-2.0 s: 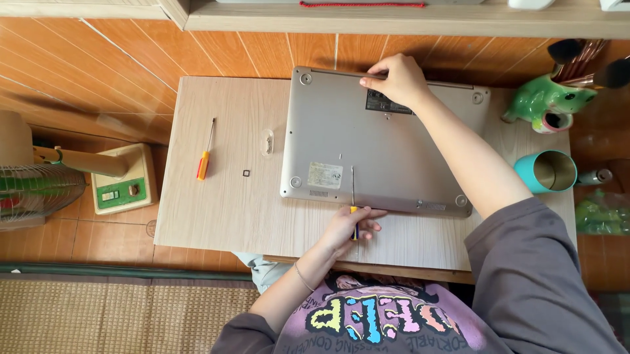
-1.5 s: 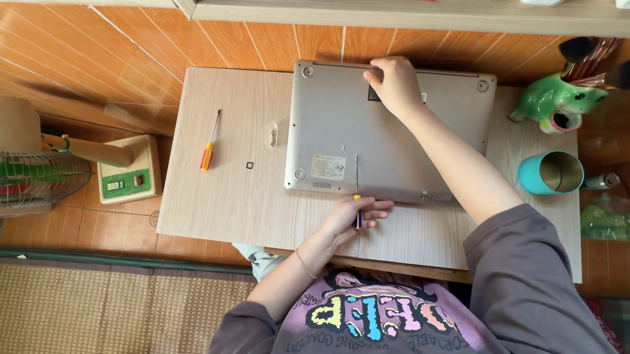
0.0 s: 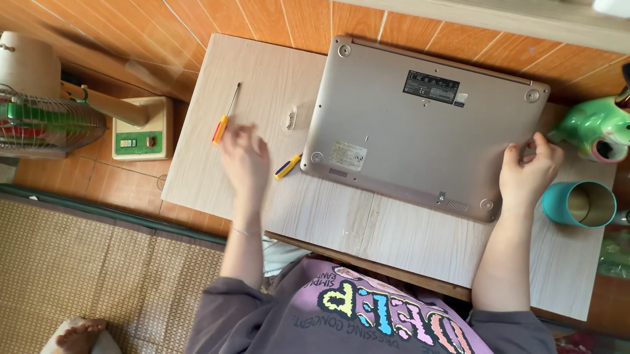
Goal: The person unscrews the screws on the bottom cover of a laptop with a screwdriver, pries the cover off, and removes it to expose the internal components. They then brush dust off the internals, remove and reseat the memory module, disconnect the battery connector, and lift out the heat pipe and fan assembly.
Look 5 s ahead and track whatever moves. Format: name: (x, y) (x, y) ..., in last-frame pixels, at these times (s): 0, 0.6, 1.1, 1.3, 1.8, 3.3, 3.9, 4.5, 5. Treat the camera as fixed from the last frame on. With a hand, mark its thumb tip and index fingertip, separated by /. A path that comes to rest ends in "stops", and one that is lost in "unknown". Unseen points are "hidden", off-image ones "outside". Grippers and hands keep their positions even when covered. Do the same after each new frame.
silver laptop bottom cover: (421, 129) (421, 129) (422, 130) (421, 130) (422, 128) (422, 127) (402, 49) outside outside
left hand: (259, 140)/(253, 126) (290, 145)/(284, 127) (329, 149)/(318, 128) (327, 150)/(316, 128) (319, 141)/(308, 119) (322, 130)/(319, 110) (272, 77)/(259, 49) outside outside
right hand: (513, 151)/(531, 138) (513, 147)/(530, 135) (523, 146)/(529, 136) (526, 145)/(533, 136) (534, 146)/(540, 137) (536, 149)/(536, 137) (501, 125)/(533, 95) outside outside

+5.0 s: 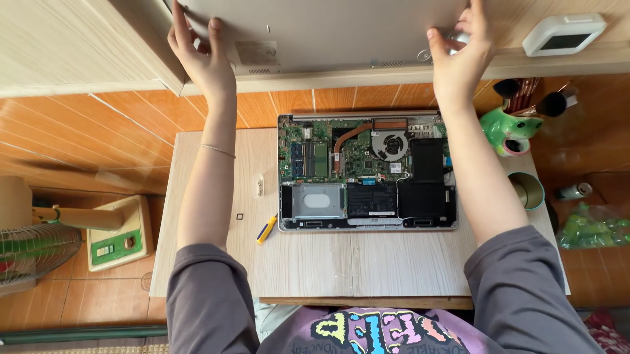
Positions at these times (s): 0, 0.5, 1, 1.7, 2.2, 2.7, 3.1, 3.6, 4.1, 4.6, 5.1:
silver laptop bottom cover: (330, 31) outside (313, 76) stops
laptop body with internal components: (366, 172) (366, 172) (366, 172) (364, 180) (362, 182) (365, 181) (362, 177) (362, 187) stops
yellow and blue screwdriver: (271, 223) (271, 223) (271, 223) (266, 231) (254, 238) (255, 227) stops
makeup brush with reddish handle: (509, 92) (509, 92) (509, 92) (509, 92) (509, 92) (509, 92) (509, 92) (509, 92) (508, 89) (393, 204) (411, 142)
left hand: (216, 22)/(175, 2) (219, 18)/outside (220, 50)/(157, 26) (268, 249)/(266, 236) (259, 254)/(257, 243) (293, 242)/(285, 222) (300, 235)/(287, 212) (299, 238)/(291, 218) (295, 238)/(290, 225) (371, 236)/(373, 209) (418, 139)/(412, 138)
right hand: (430, 33)/outside (419, 34)/outside (429, 69)/(500, 26) (332, 250)/(324, 215) (333, 248)/(323, 220) (338, 248)/(325, 225) (416, 196)/(440, 173) (430, 192)/(462, 167) (513, 99)/(514, 89) (440, 194)/(443, 181) (466, 150)/(462, 147)

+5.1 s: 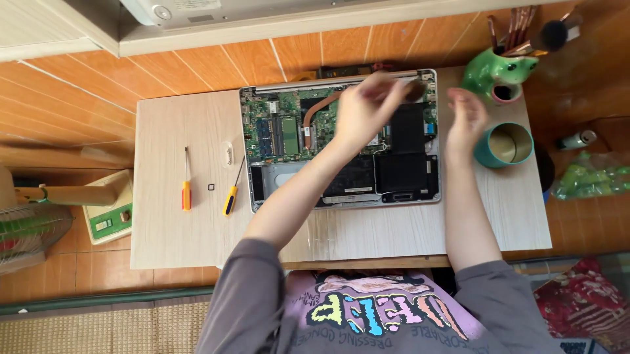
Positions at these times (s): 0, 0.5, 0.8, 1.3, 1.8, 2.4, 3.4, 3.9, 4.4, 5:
makeup brush with reddish handle: (396, 90) (415, 77) (411, 88) (393, 103) (402, 194) (351, 125) (265, 95) (261, 128) (243, 187) (290, 196)
left hand: (402, 86)/(397, 85) (431, 75)/(421, 81) (420, 83)/(409, 90) (407, 103)/(401, 106) (408, 198)/(403, 199) (360, 135)/(356, 138) (276, 90)/(273, 100) (262, 119)/(260, 130) (254, 178)/(252, 184) (306, 188)/(300, 194)
right hand: (460, 97)/(456, 93) (469, 96)/(433, 88) (471, 95)/(433, 86) (467, 99)/(431, 91) (468, 97)/(433, 88) (468, 98)/(432, 89) (467, 101)/(436, 94) stops

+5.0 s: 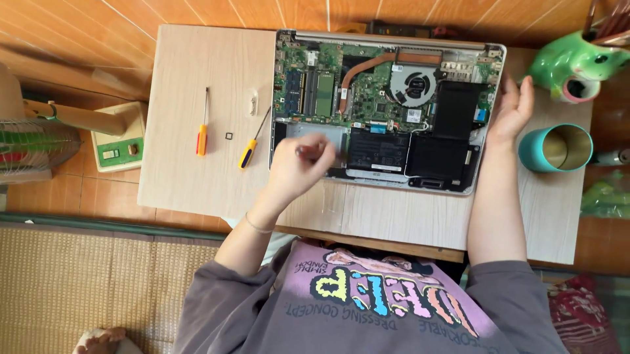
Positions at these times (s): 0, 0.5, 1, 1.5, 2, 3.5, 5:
yellow and red screwdriver: (204, 130) (204, 130) (204, 130) (204, 130) (204, 130) (204, 130) (346, 164)
makeup brush with reddish handle: (315, 152) (382, 170) (393, 192) (535, 104) outside (627, 5) (627, 5)
left hand: (336, 148)/(326, 152) (402, 172)/(399, 167) (406, 191)/(404, 195) (398, 162)/(413, 128) (385, 149)/(392, 119) (361, 124)/(369, 114) (344, 151)/(353, 147)
right hand: (532, 80)/(497, 63) (528, 81)/(494, 64) (504, 76)/(522, 55) (582, 93)/(575, 97) outside (517, 74)/(532, 54) (389, 170)/(376, 122)

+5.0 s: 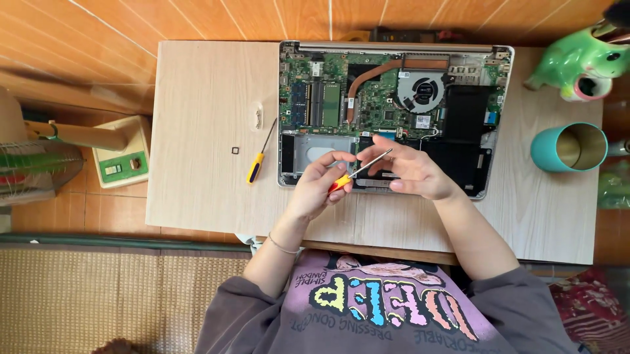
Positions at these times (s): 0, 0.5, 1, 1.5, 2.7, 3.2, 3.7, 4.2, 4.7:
yellow and blue screwdriver: (259, 158) (259, 158) (259, 158) (259, 158) (234, 130) (250, 132) (387, 158) (353, 139) (349, 139)
yellow and red screwdriver: (346, 179) (216, 153) (224, 153) (228, 160) hidden hidden (240, 165) stops
small clear plastic screw tray: (257, 117) (257, 117) (257, 117) (257, 117) (257, 117) (260, 112) (408, 143) (589, 88) (589, 90)
left hand: (344, 165)/(353, 161) (220, 147)/(215, 145) (228, 148)/(221, 146) (232, 157)/(225, 154) (250, 125)/(239, 116) (262, 125)/(245, 117) (395, 163)/(391, 136) (357, 125)/(357, 115) (352, 122)/(353, 116)
right hand: (391, 185)/(376, 137) (430, 160)/(394, 143) (427, 154)/(392, 137) (428, 155)/(396, 135) (345, 196)/(338, 182) (338, 200)/(331, 173) (415, 133)/(413, 127) (607, 83)/(608, 82) (609, 85)/(603, 90)

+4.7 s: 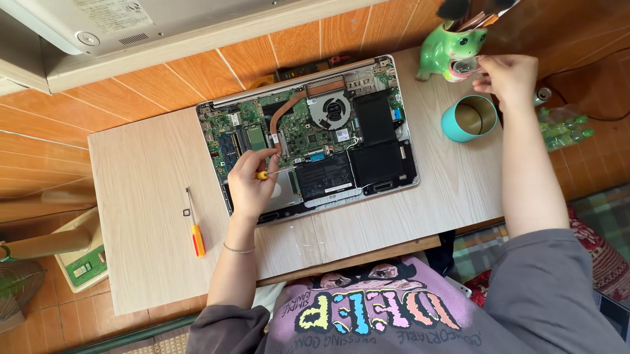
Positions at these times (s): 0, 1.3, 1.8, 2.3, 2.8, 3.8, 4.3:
yellow and blue screwdriver: (266, 175) (170, 178) (133, 149) (159, 161) hidden hidden hidden
teal metal cup: (470, 119) (205, 160) (156, 139) (146, 137) stops
left hand: (276, 157)/(274, 152) (174, 171)/(167, 165) (135, 145)/(139, 148) (160, 165)/(152, 148) (222, 166)/(220, 149) (246, 155)/(239, 144) (221, 185)/(226, 176)
right hand: (482, 57)/(481, 62) (238, 175)/(235, 147) (294, 148)/(289, 145) (267, 135)/(260, 131) (261, 147)/(258, 127) (266, 146)/(253, 128) (261, 149)/(253, 128)

